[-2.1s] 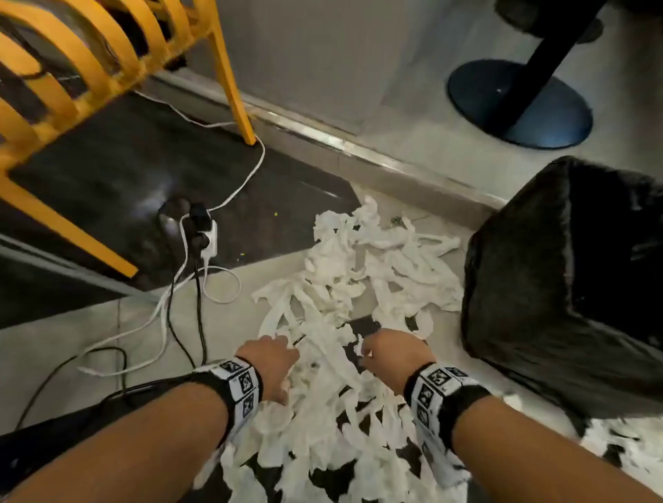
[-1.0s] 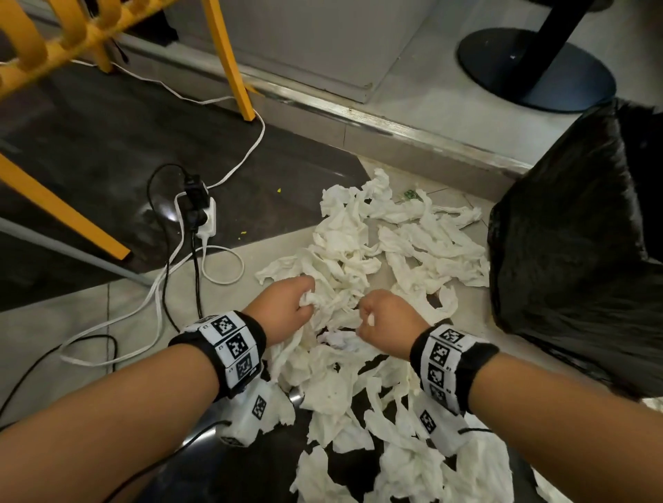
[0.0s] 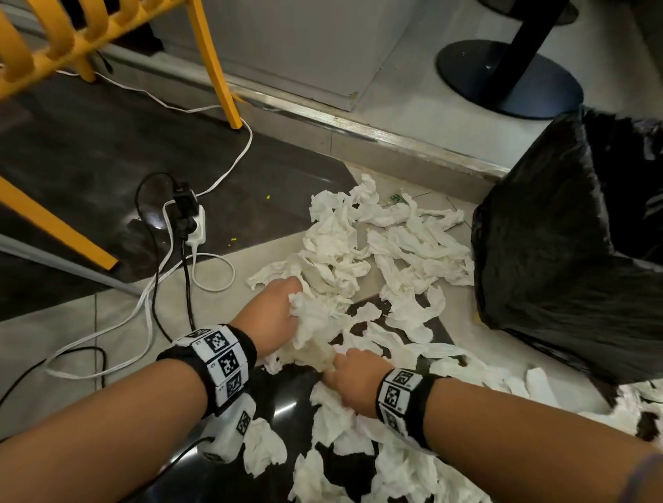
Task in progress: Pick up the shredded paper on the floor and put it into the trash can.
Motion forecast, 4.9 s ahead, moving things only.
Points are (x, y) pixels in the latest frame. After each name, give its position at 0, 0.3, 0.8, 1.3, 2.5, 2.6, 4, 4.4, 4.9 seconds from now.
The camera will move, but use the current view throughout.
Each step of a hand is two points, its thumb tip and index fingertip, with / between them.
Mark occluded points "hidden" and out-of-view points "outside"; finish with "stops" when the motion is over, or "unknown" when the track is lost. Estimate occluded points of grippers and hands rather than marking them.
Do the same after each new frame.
handful of white shredded paper: (329, 363) (340, 336) (363, 315) (498, 191) outside outside hidden hidden hidden
handful of white shredded paper: (309, 316) (299, 325) (309, 305) (320, 275) hidden hidden hidden hidden hidden
handful of white shredded paper: hidden hidden hidden hidden hidden hidden (368, 381) (378, 422) (384, 378)
handful of white shredded paper: (263, 446) (263, 446) (263, 446) (263, 446) (263, 446) (263, 446) (330, 481) (311, 415) (297, 409)
left hand: (299, 310)/(301, 302) (288, 333)/(297, 318) (314, 318)/(311, 303) (324, 283)/(330, 282) (592, 213)/(633, 155) (476, 231)/(499, 204) (308, 462)/(319, 455) (306, 413)/(314, 407) (292, 409)/(296, 409)
right hand: (345, 392)/(330, 376) (343, 342)/(344, 342) (379, 321)/(377, 323) (491, 115)/(521, 160) outside outside (361, 369)/(352, 364) (382, 405)/(377, 397) (361, 363)/(365, 337)

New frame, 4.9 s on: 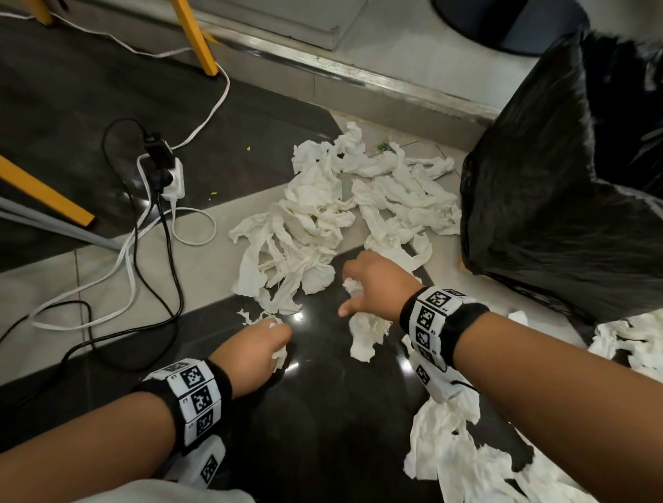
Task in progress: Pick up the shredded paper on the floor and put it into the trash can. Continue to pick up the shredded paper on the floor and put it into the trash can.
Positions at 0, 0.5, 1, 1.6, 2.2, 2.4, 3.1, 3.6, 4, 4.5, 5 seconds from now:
handful of white shredded paper: (363, 319) (355, 301) (344, 318) (347, 306) (338, 307) (322, 292) (362, 218) outside (613, 181) (613, 181) hidden
handful of white shredded paper: (278, 351) (269, 317) (256, 324) (273, 281) (261, 319) (246, 335) (263, 337) (247, 294) (434, 121) outside hidden
left hand: (273, 351)/(277, 351) (259, 319)/(282, 277) (255, 330)/(256, 328) (280, 288)/(288, 247) (256, 324)/(259, 316) (241, 339)/(255, 317) (265, 340)/(267, 324) (223, 313)/(230, 298) (371, 162)/(365, 138) outside (359, 172)/(383, 149)
right hand: (340, 306)/(345, 282) (316, 268)/(327, 255) (336, 290)/(299, 256) (340, 290)/(327, 277) (328, 288)/(301, 267) (323, 280)/(317, 271) (335, 200)/(348, 187) outside outside outside (633, 84)/(599, 67)

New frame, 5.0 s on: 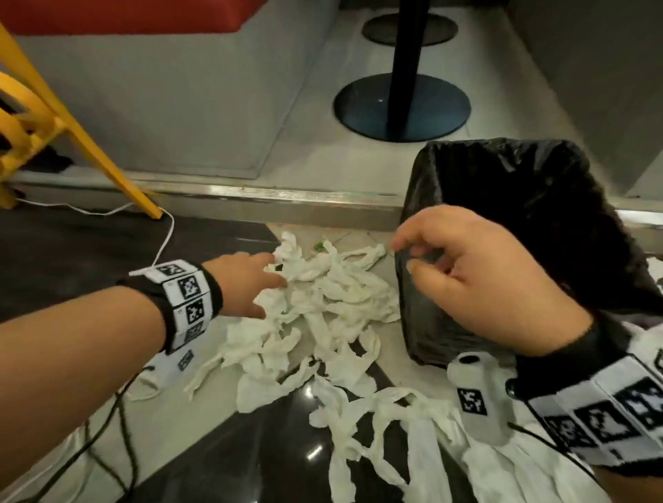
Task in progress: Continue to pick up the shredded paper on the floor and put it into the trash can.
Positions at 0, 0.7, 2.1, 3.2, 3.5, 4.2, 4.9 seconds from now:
handful of white shredded paper: (261, 347) (248, 354) (245, 368) (238, 365) (235, 357) (253, 328) (524, 141)
handful of white shredded paper: (347, 399) (347, 399) (315, 376) (312, 378) (292, 318) (515, 157) (519, 282)
left hand: (268, 315)/(290, 282) (241, 380)/(248, 377) (239, 386)/(246, 371) (230, 380)/(235, 375) (227, 368)/(230, 363) (253, 341)/(257, 343) (506, 207)/(519, 137)
right hand: (413, 263)/(385, 252) (314, 347)/(304, 343) (332, 358)/(318, 353) (325, 397)/(322, 369) (302, 322)/(297, 312) (515, 145)/(537, 134) outside

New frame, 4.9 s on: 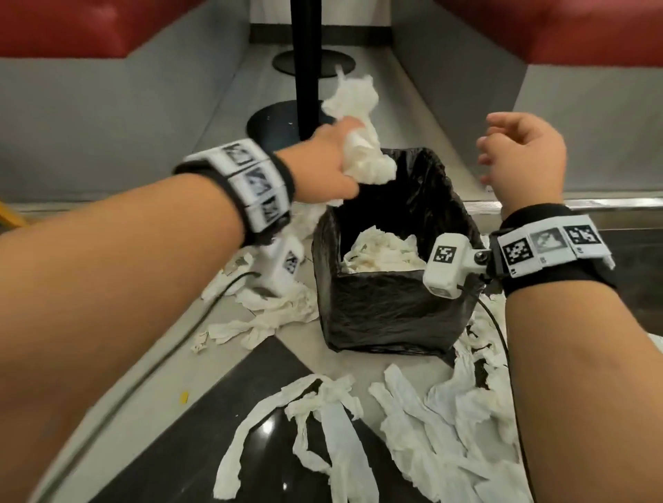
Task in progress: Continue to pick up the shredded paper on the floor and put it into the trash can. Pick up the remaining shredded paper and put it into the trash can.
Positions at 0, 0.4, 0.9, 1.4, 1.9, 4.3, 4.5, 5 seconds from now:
handful of white shredded paper: (360, 140) (371, 244) hidden hidden hidden hidden hidden hidden
handful of white shredded paper: (218, 277) (218, 277) (218, 277) (218, 277) (229, 291) (251, 267) (245, 296) (216, 359)
handful of white shredded paper: (271, 311) (271, 311) (271, 311) (271, 311) (271, 311) (321, 359) (320, 372) (287, 401)
left hand: (355, 192)/(364, 139) (294, 232)/(311, 168) (164, 328)/(155, 301) (216, 295)/(187, 268) (215, 318)/(217, 318) (238, 276)/(250, 262) (232, 290)/(237, 284) (217, 346)/(211, 340)
right hand: (485, 142)/(483, 118) (406, 130)/(396, 111) (227, 288)/(216, 285) (279, 322)/(268, 321) (281, 314)/(274, 303) (298, 368)/(286, 357) (308, 371)/(302, 366) (255, 425)/(265, 401)

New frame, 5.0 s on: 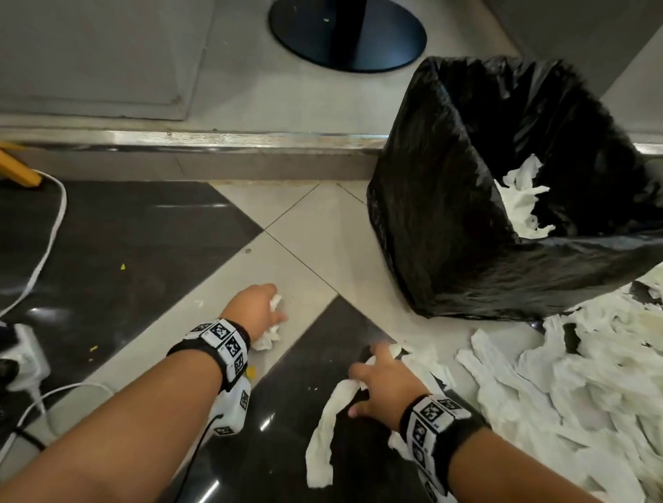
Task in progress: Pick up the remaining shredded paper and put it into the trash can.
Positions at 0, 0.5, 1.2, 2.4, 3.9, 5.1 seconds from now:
handful of white shredded paper: (271, 324) (281, 377) (375, 390) (628, 83) (528, 200) hidden
handful of white shredded paper: (371, 373) (398, 353) (455, 372) (599, 210) hidden hidden
handful of white shredded paper: hidden hidden hidden hidden (323, 322) (602, 449)
left hand: (280, 313)/(271, 305) (289, 366)/(291, 356) (380, 411)/(374, 396) outside (231, 338)/(236, 333) outside
right hand: (350, 406)/(350, 376) (386, 333)/(390, 326) (449, 365)/(450, 352) outside (355, 323)/(345, 322) (613, 476)/(601, 466)

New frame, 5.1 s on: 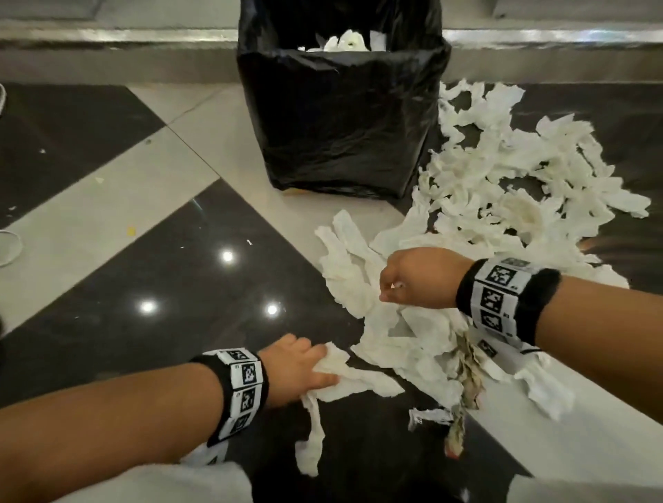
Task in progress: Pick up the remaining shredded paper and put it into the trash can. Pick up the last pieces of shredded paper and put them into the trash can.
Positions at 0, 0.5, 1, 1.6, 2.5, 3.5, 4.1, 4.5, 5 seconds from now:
handful of white shredded paper: (396, 286) (381, 323) (369, 284) (353, 293) (330, 27) (330, 27) hidden hidden hidden
white paper strips: (337, 379) (298, 335) (263, 345) (206, 364) (229, 319) (308, 303) outside outside outside
stained paper scraps: (463, 389) (463, 389) (463, 389) (463, 389) (463, 389) (463, 389) (463, 389) (509, 382) (460, 339)
left hand: (304, 390)/(337, 371) (273, 339)/(280, 330) (283, 335)/(267, 329) (211, 353)/(212, 345) (234, 320)/(231, 309) (304, 296)/(319, 288) outside (462, 396)/(497, 364) (420, 343)/(430, 332)
right hand: (378, 294)/(384, 295) (400, 360)/(357, 330) (362, 292)/(370, 284) (359, 296)/(353, 295) (385, 54)/(367, 46) (416, 278)/(403, 280) (455, 261)/(439, 259) (502, 308)/(488, 306) (495, 338)/(470, 303)

